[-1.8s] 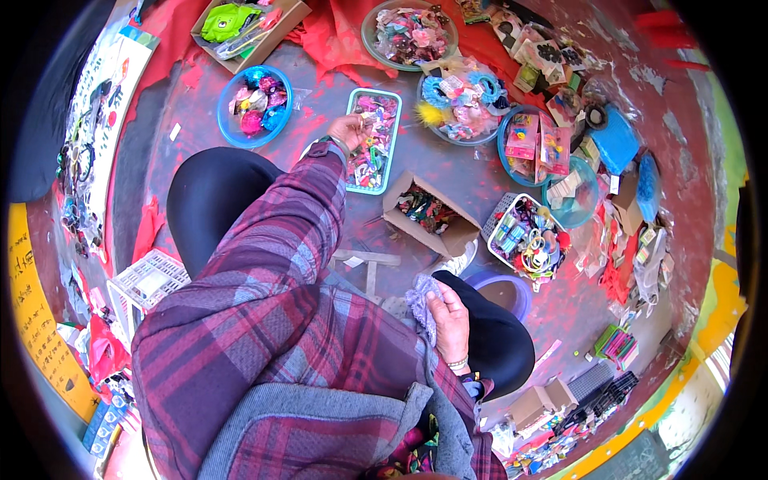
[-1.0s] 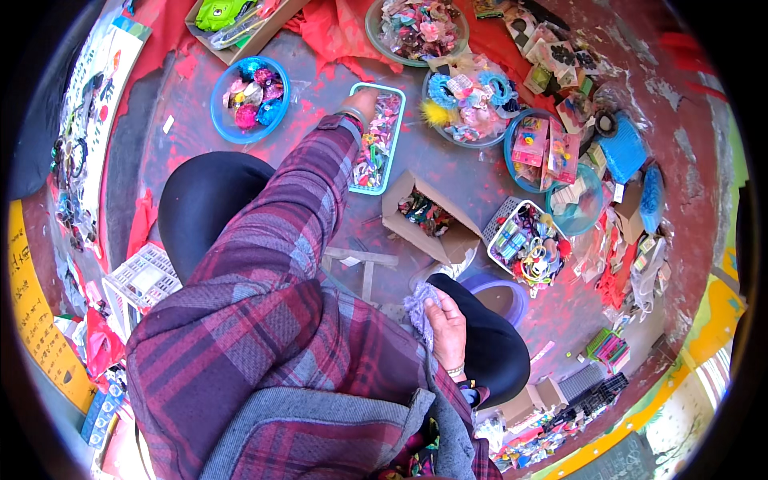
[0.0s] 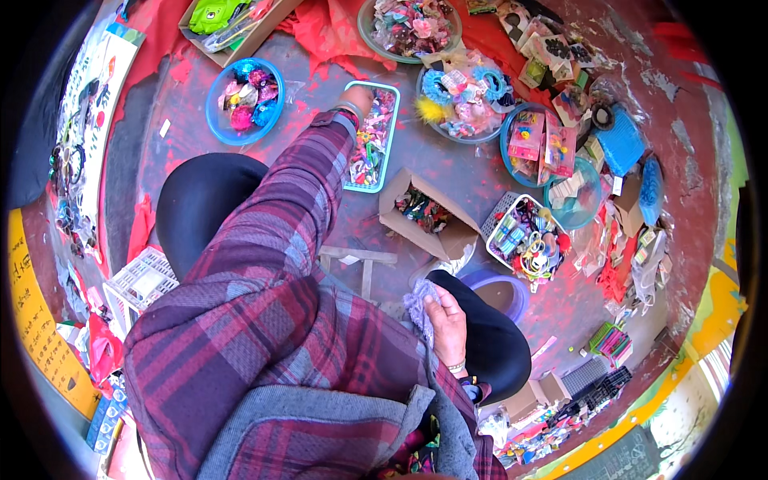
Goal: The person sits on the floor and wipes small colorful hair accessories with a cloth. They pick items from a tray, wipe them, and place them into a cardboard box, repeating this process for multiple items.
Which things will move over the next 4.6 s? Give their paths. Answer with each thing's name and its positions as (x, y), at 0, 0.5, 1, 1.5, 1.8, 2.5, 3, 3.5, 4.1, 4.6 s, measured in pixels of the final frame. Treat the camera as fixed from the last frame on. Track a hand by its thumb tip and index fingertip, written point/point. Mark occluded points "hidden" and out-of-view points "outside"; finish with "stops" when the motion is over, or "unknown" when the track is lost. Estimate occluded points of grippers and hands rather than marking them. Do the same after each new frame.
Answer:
purple-grey cloth: (419, 302) (415, 313) (416, 318) (427, 312) (424, 313) (421, 310) (417, 311) (420, 324) (426, 330) (451, 332)
small pale pink hair accessory: hidden hidden hidden hidden (419, 149) (461, 261) (443, 238) (450, 209) hidden hidden
left hand: (366, 100)/(369, 100) (355, 117)/(356, 123) (349, 122)/(350, 119) (367, 118)/(368, 117) (421, 140)/(422, 138) (454, 255)/(463, 258) (439, 246)/(447, 235) (451, 202)/(464, 192) (501, 135)/(485, 150) (318, 77)/(339, 81)
right hand: (427, 299)/(421, 286) (424, 303)/(417, 289) (426, 306)/(420, 291) (438, 302)/(432, 288) (434, 304)/(429, 290) (430, 300)/(425, 285) (424, 302)/(419, 288) (430, 317)/(426, 297) (433, 328)/(429, 309) (479, 322)/(473, 307)

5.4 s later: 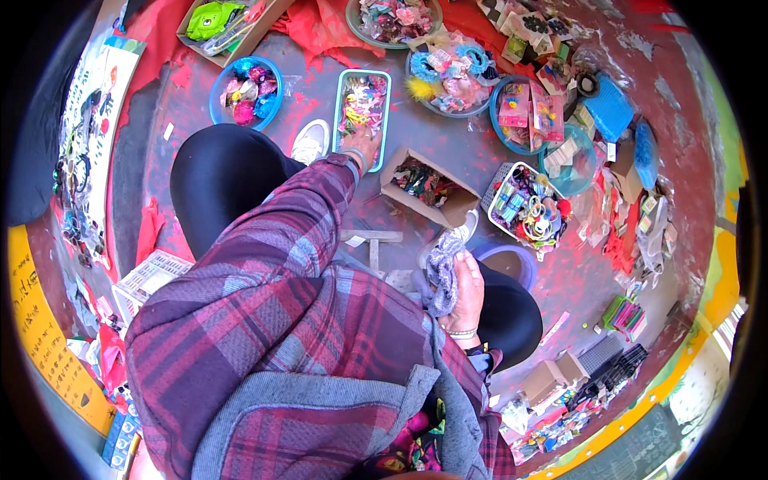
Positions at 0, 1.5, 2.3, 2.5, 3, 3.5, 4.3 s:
purple-grey cloth: (443, 269) (456, 306) (426, 340) (420, 327) (404, 250) (408, 91) (476, 337)
bunch of colorful hair clips: hidden (407, 200) (429, 268) (393, 240) (330, 218) (311, 221) (381, 320)
pink fabric flower hair clip: hidden (392, 201) (422, 292) (447, 282) (387, 213) (390, 46) hidden
small white hair clip: hidden hidden (452, 264) (418, 244) (345, 202) (312, 191) (417, 321)
beige hair clip: hidden hidden hidden hidden hidden (298, 186) (404, 307)
left hand: (368, 153)/(378, 132) (405, 171)/(414, 192) (420, 248)/(437, 259) (393, 216)/(403, 229) (319, 183)/(328, 203) (312, 196)/(319, 222) (399, 304)/(386, 326)
right hand: (458, 256)/(448, 243) (489, 292)/(466, 277) (423, 323)/(430, 313) (441, 298)/(436, 284) (399, 220)/(392, 226) (415, 61)/(404, 68) (517, 335)/(504, 308)

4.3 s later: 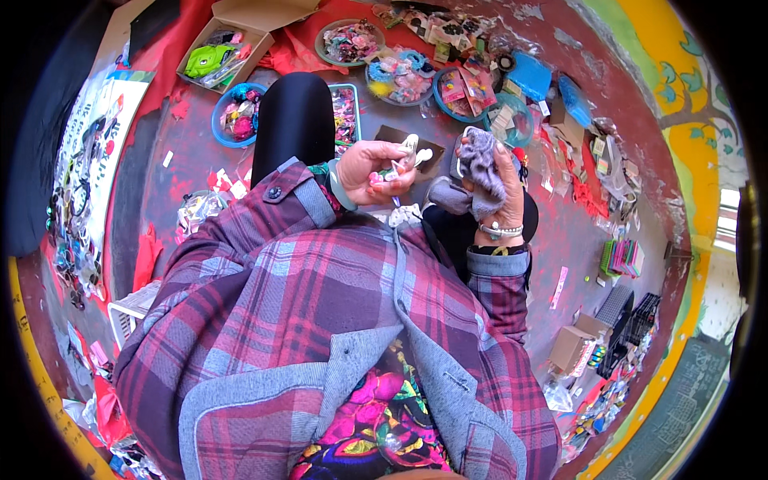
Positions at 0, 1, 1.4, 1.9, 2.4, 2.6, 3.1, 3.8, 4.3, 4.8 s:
purple-grey cloth: (473, 172) (446, 224) (491, 153) (415, 159) (424, 160) (415, 162) (469, 167) (467, 171) (418, 171) (425, 172)
bunch of colorful hair clips: (395, 167) (378, 147) (387, 150) (392, 194) (388, 187) (390, 184) (394, 177) (401, 169) hidden hidden
small white hair clip: (422, 156) (431, 192) hidden hidden hidden hidden hidden hidden hidden hidden
beige hair clip: (409, 144) (379, 123) (385, 130) (395, 142) (404, 155) (398, 152) (408, 162) (417, 150) hidden hidden
left hand: (405, 148)/(400, 167) (383, 129)/(396, 142) (391, 140)/(397, 149) (413, 175)/(410, 185) (407, 167)/(406, 169) (407, 163)/(405, 164) (405, 167)/(401, 169) (414, 153)/(426, 156) (414, 167)/(417, 173) (421, 170)/(421, 180)
right hand: (497, 146)/(479, 137) (438, 187)/(434, 189) (504, 123)/(495, 126) (415, 164)/(421, 136) (419, 159)/(435, 142) (410, 159)/(425, 143) (484, 147)/(490, 143) (486, 155)/(481, 147) (416, 166)/(425, 146) (431, 159)/(432, 154)

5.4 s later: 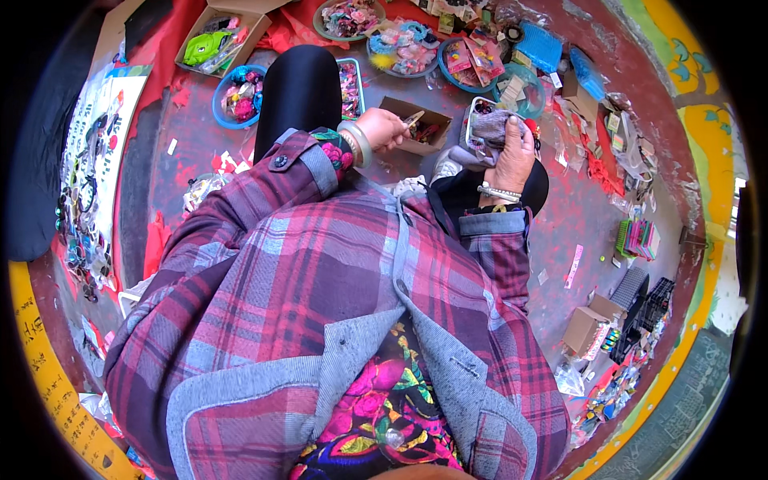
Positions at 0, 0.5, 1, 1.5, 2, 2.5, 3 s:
purple-grey cloth: (485, 136) (477, 140) (477, 138) (463, 136) (445, 138) (479, 139) (490, 144)
bunch of colorful hair clips: (395, 140) (412, 122) (404, 128) (402, 148) (405, 150) hidden hidden
green hair clip with pink flower: hidden (404, 123) (397, 130) (419, 125) (430, 131) (440, 122) (434, 124)
left hand: (407, 125)/(408, 135) (411, 100)/(431, 114) (413, 114)/(427, 110) (424, 134)/(427, 147) (427, 130)/(431, 142) (427, 124)/(432, 132) (426, 127)/(428, 135)
right hand: (514, 117)/(510, 115) (511, 121)/(503, 119) (512, 123)/(502, 118) (486, 125)/(476, 101) (447, 137)/(446, 124) (506, 124)/(491, 110) (520, 125)/(512, 122)

